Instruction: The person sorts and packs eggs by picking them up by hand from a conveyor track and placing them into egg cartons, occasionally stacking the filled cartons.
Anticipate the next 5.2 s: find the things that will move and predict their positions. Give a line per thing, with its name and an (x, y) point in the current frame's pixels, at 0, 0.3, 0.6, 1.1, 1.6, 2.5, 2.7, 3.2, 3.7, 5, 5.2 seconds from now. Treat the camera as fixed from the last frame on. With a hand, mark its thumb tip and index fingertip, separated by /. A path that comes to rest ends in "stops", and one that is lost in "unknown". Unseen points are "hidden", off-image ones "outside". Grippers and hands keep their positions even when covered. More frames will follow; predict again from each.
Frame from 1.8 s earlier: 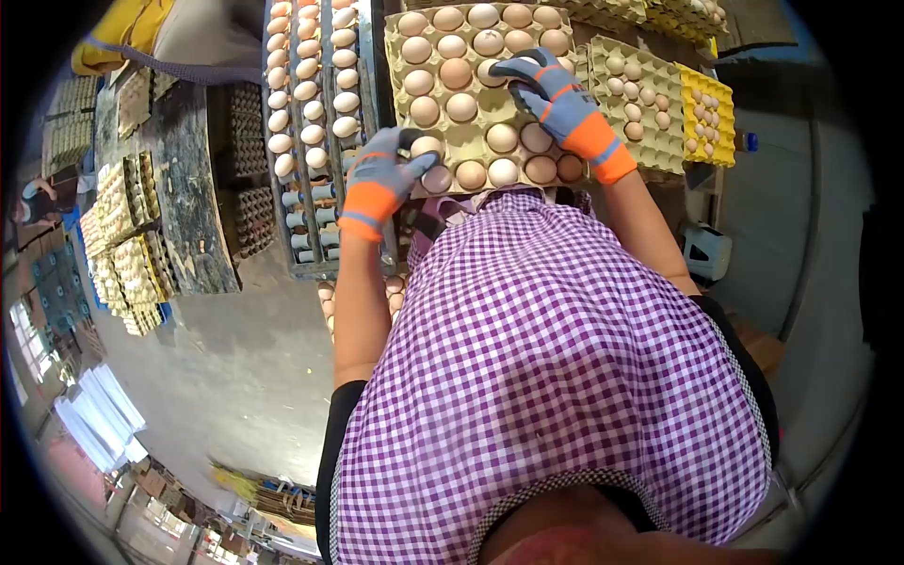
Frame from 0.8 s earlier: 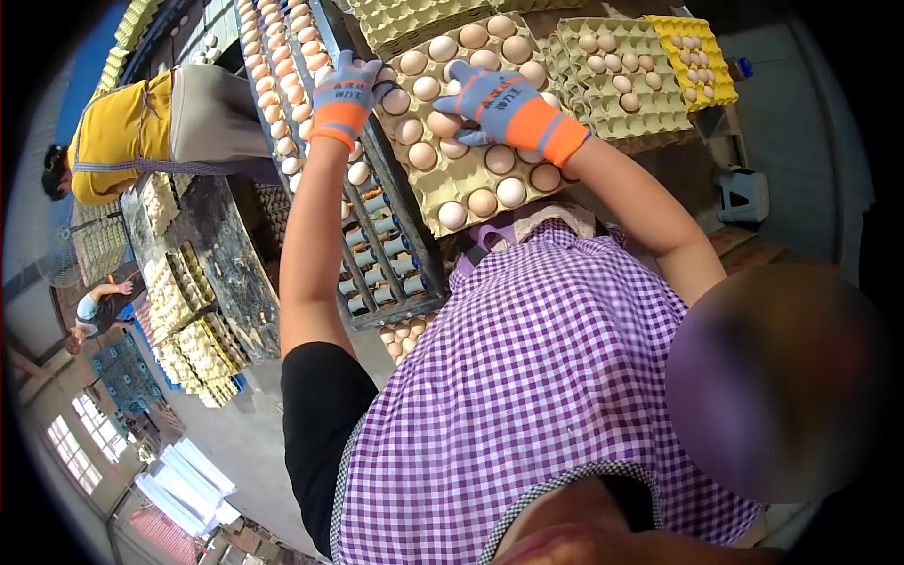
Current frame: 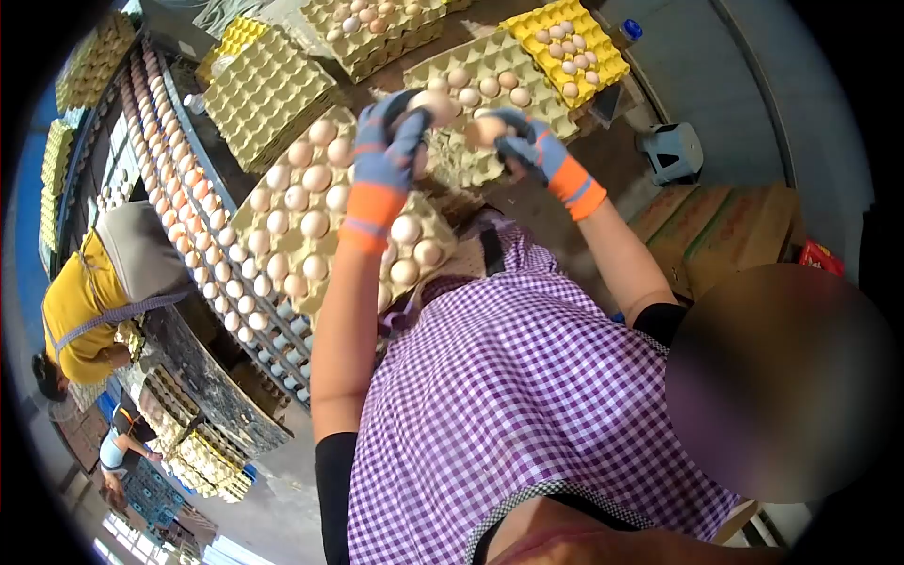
pale egg: (276, 196) (276, 196) (276, 196) (276, 196) (276, 196) (276, 196) (276, 196) (297, 175) hidden hidden hidden
pale egg: (255, 212) (255, 212) (255, 212) (255, 212) (255, 212) (256, 209) (266, 205) (290, 195) hidden hidden hidden
left hand: (419, 115)/(405, 90) (501, 56)/(490, 47) (481, 57)/(472, 41) (486, 32)/(481, 23) (426, 131)/(420, 107) (241, 203)/(241, 189) (284, 177)/(271, 170) (292, 203)/(278, 187) (318, 210)/(305, 190) (316, 343)/(285, 354) (298, 317)/(270, 307)
right hand: (495, 140)/(485, 121) (511, 56)/(517, 38) (510, 60)/(503, 41) (501, 37)/(498, 28) (405, 75)/(392, 56) (301, 181)/(295, 151) (301, 182)/(293, 160) (301, 175)/(299, 155) (343, 169)/(327, 154) (228, 299)/(213, 285) (285, 179)/(282, 155)

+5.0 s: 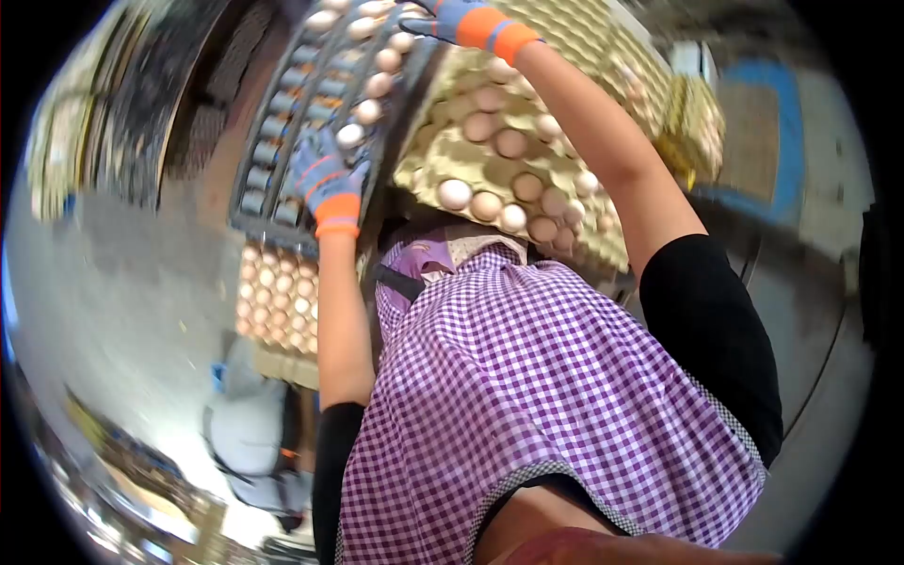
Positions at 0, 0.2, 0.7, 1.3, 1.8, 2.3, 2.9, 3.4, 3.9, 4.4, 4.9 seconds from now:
beige egg: (527, 186) (527, 186) (527, 186) (527, 186) (527, 186) (427, 124) hidden hidden hidden hidden hidden
beige egg: (512, 147) (512, 147) (512, 147) (512, 147) (530, 157) (402, 146) hidden hidden hidden hidden hidden
pale egg: (585, 184) (585, 184) hidden hidden (587, 193) (506, 118) hidden hidden hidden hidden hidden
left hand: (360, 160)/(324, 129) (495, 139)/(500, 100) (542, 156)/(568, 134) (520, 169)/(530, 140) (529, 200)/(542, 175) (431, 147)/(403, 118) (338, 129)/(296, 109) (496, 137)/(486, 94) (511, 122)/(509, 99) (506, 125)/(493, 85) (487, 144)/(448, 101)
right hand: (409, 26)/(410, 1) (650, 110)/(649, 96) (588, 170)/(598, 159) (574, 162)/(583, 147) (597, 204)/(601, 181) (507, 138)/(506, 88) (356, 40)/(356, 19) (569, 93)/(569, 69) (544, 105)/(549, 83) (548, 107)/(558, 81) (508, 94)/(506, 64)

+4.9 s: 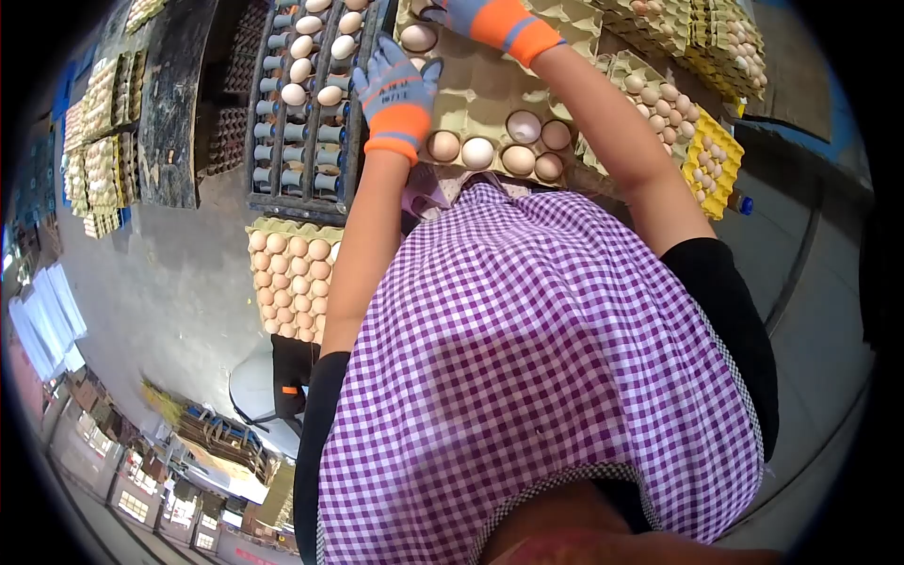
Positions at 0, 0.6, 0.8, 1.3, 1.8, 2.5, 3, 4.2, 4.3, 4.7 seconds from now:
pinkish egg: (417, 135) (417, 135) (417, 135) (417, 135) (411, 137) (410, 136) (311, 150) hidden hidden hidden
tan egg: (444, 145) (450, 144) (452, 144) (374, 119) (374, 119) (370, 122) hidden hidden hidden hidden
cream egg: (477, 153) (483, 150) (484, 150) (487, 150) (480, 148) (371, 125) (315, 119) hidden hidden hidden
light brown egg: (548, 167) (548, 167) (548, 167) (548, 167) (548, 167) (548, 167) (548, 167) (548, 167) (540, 171) (577, 147)
left hand: (439, 65)/(383, 38) (443, 156)/(441, 135) (443, 154)/(441, 125) (411, 152)/(409, 113) (408, 155)/(402, 115) (410, 153)/(398, 116) (318, 139)/(303, 136) (507, 139)/(521, 103) (513, 147)/(526, 110) (496, 177)/(502, 139)
right hand: (429, 7)/outside (480, 165)/(484, 141) (496, 166)/(506, 142) (493, 171)/(501, 144) (480, 163)/(497, 133) (577, 144)/(571, 115) (326, 119)/(310, 100) (547, 176)/(558, 139) (537, 187)/(547, 154) (578, 150)/(579, 123)

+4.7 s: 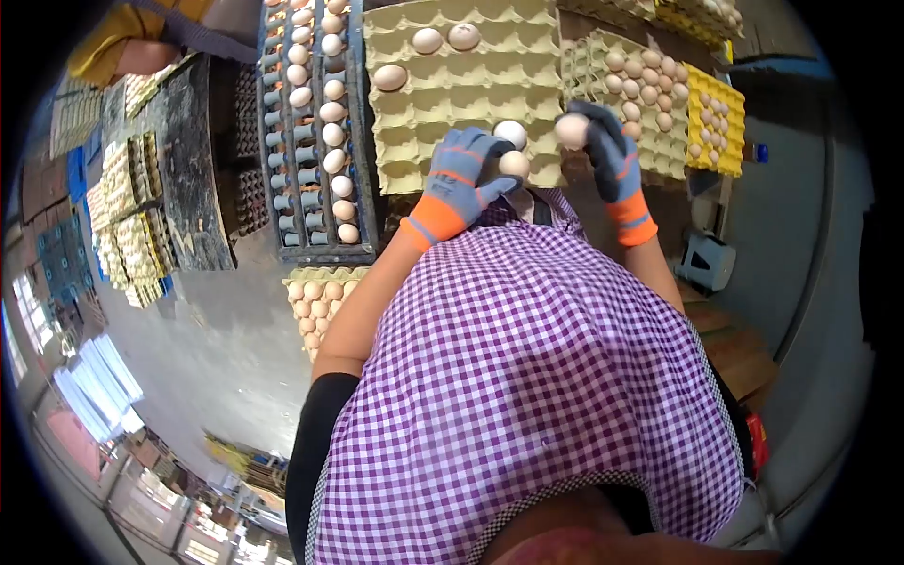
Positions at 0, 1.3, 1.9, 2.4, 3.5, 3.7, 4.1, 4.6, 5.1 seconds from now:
green pulp egg tray: (463, 93) (463, 93) (463, 93) (463, 93) (463, 93) (463, 93) (463, 93) (510, 84) outside
white egg: (510, 136) (510, 136) (510, 136) (567, 130) hidden hidden hidden hidden hidden
pale pink egg: (390, 78) (390, 78) (422, 60) (455, 79) (738, 57) (744, 101) hidden hidden hidden
pale egg: (427, 41) hidden (513, 15) hidden hidden hidden hidden hidden hidden
speckled pale egg: (463, 37) (463, 37) (533, 22) hidden hidden hidden hidden hidden hidden
left hand: (504, 180)/(500, 143) (348, 142)/(319, 121) (427, 76)/(423, 47) (446, 86)/(428, 59) (732, 50)/(726, 52) (739, 97)/(734, 89) (490, 74)/(437, 55) (450, 130)/(415, 112) (406, 173)/(385, 151)
right hand: (573, 134)/(566, 108) outside (519, 32)/(513, 5) (576, 144)/(576, 114) (749, 59)/(746, 38) (738, 97)/(743, 92) (736, 86)/(747, 86) (579, 218)/(555, 143) outside

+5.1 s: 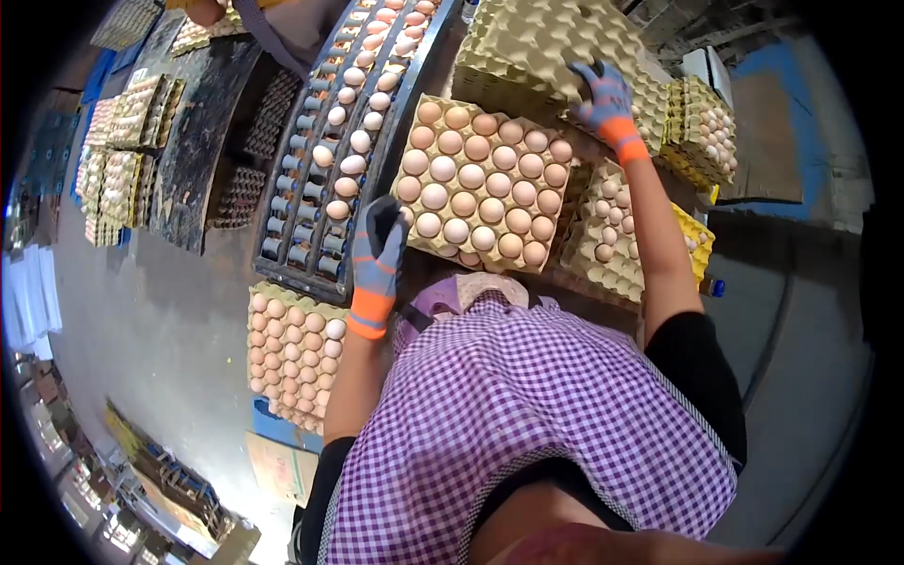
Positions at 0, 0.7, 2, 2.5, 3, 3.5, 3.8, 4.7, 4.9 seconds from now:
green pulp egg tray: (544, 42) (526, 61) stops
brown egg: (549, 201) (549, 201) (549, 201) (549, 201) (549, 201) (549, 201) (549, 201) (535, 198) (556, 230)
pale pink egg: (524, 192) (524, 192) (524, 192) (524, 192) (524, 192) (524, 192) (524, 192) (502, 188) (474, 183)
left hand: (396, 223)/(386, 199) (463, 125)/(471, 98) (430, 146)/(429, 126) (496, 141)/(500, 128) (620, 243)/(625, 231) (580, 232)/(589, 216) (597, 236)/(603, 217) (493, 192)/(502, 170) (483, 186)/(490, 176)
right hand: (572, 103)/(572, 66) (496, 128)/(493, 99) (461, 141)/(460, 122) (554, 182)/(566, 157) (624, 266)/(633, 258) (632, 237)/(642, 226) (636, 238)/(653, 229) (540, 207)/(540, 187) (545, 224)/(540, 207)

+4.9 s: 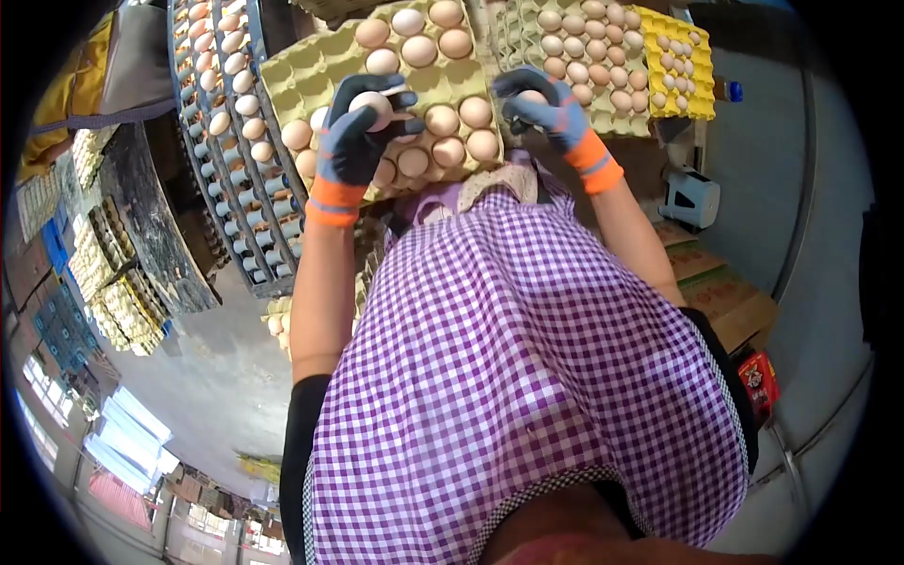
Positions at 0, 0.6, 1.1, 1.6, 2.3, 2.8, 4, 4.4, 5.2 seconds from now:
tan egg: (483, 144) (483, 144) (511, 146) hidden hidden hidden hidden hidden hidden
tan egg: (448, 151) (448, 151) (469, 148) (528, 4) (484, 21) hidden hidden hidden hidden
light brown egg: (476, 112) (539, 106) (536, 115) hidden hidden hidden hidden hidden hidden
light brown egg: (442, 120) (379, 143) (428, 119) hidden hidden hidden hidden hidden hidden
brown egg: (531, 103) (558, 135) hidden hidden hidden hidden hidden hidden hidden
pale pink egg: (370, 110) (369, 189) hidden hidden hidden hidden hidden hidden hidden
pale egg: hidden hidden hidden hidden hidden hidden (246, 159) (232, 166) (190, 188)
light brown egg: (455, 42) (455, 42) (455, 42) (455, 42) (455, 42) (455, 42) (455, 42) (349, 82) (231, 151)
left hand: (387, 105)/(396, 83) (387, 159)/(393, 127) (467, 163)/(461, 123) (538, 13)/outside (476, 32)/(472, 10) (531, 31)/outside (265, 181)/(239, 153) (238, 172)/(229, 144) (194, 199)/(187, 190)
right hand: (511, 101)/(494, 80) (553, 113)/(520, 93) (527, 164)/(525, 125) (624, 73)/(639, 56) (598, 84)/(612, 65) (604, 82)/(615, 68) (362, 102)/(360, 78) (308, 96)/(314, 74) (203, 186)/(194, 163)

